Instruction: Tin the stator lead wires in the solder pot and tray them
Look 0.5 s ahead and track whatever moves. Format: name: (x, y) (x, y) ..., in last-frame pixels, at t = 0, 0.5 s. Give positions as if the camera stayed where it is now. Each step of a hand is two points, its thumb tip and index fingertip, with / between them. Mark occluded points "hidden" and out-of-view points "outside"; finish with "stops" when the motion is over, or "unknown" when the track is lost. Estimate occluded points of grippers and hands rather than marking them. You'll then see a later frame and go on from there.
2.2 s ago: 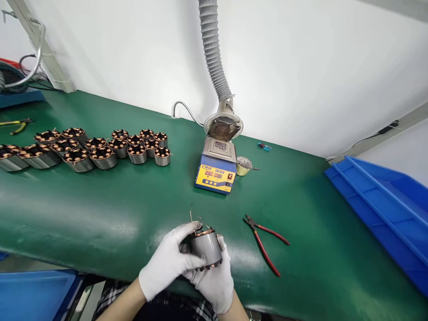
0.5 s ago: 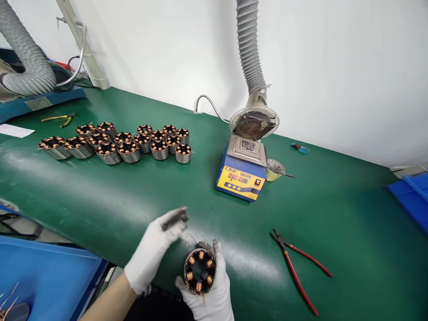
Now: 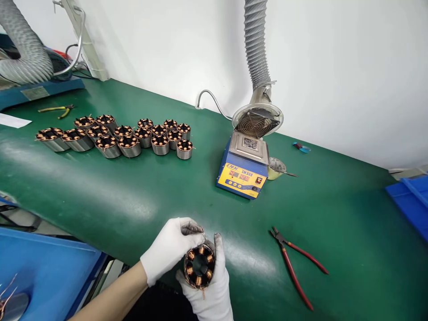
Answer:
left hand: (203, 239)/(203, 231) (197, 202)/(195, 198)

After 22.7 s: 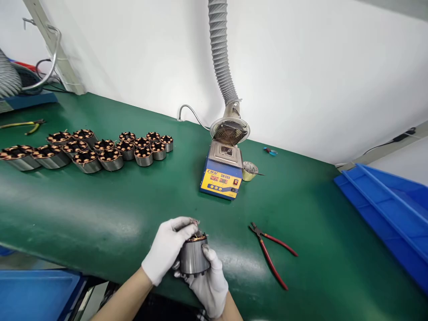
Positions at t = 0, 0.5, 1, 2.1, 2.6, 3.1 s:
steel stator with copper windings: (194, 253) (199, 254) (200, 256) (187, 260) stops
left hand: (198, 229)/(197, 223) (192, 273)/(195, 231) (192, 291)/(199, 235) (191, 221)/(193, 225) (185, 221)/(181, 229) (188, 235)/(185, 235)
right hand: (202, 243)/(185, 242) (212, 238)/(187, 238) unknown

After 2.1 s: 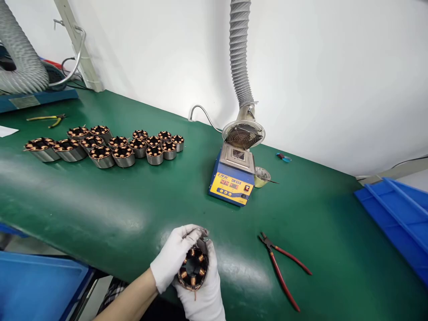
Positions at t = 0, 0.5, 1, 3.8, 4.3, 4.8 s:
steel stator with copper windings: (193, 266) (192, 266) (193, 267) (270, 142) (258, 158) (234, 203)
left hand: (201, 227)/(202, 230) (195, 226)/(190, 234) (197, 241)/(194, 240) unknown
right hand: (173, 275)/(206, 240) (175, 277)/(197, 242) (178, 276)/(208, 236) (270, 133)/(270, 135) (246, 165)/(261, 151) (238, 204)/(246, 182)

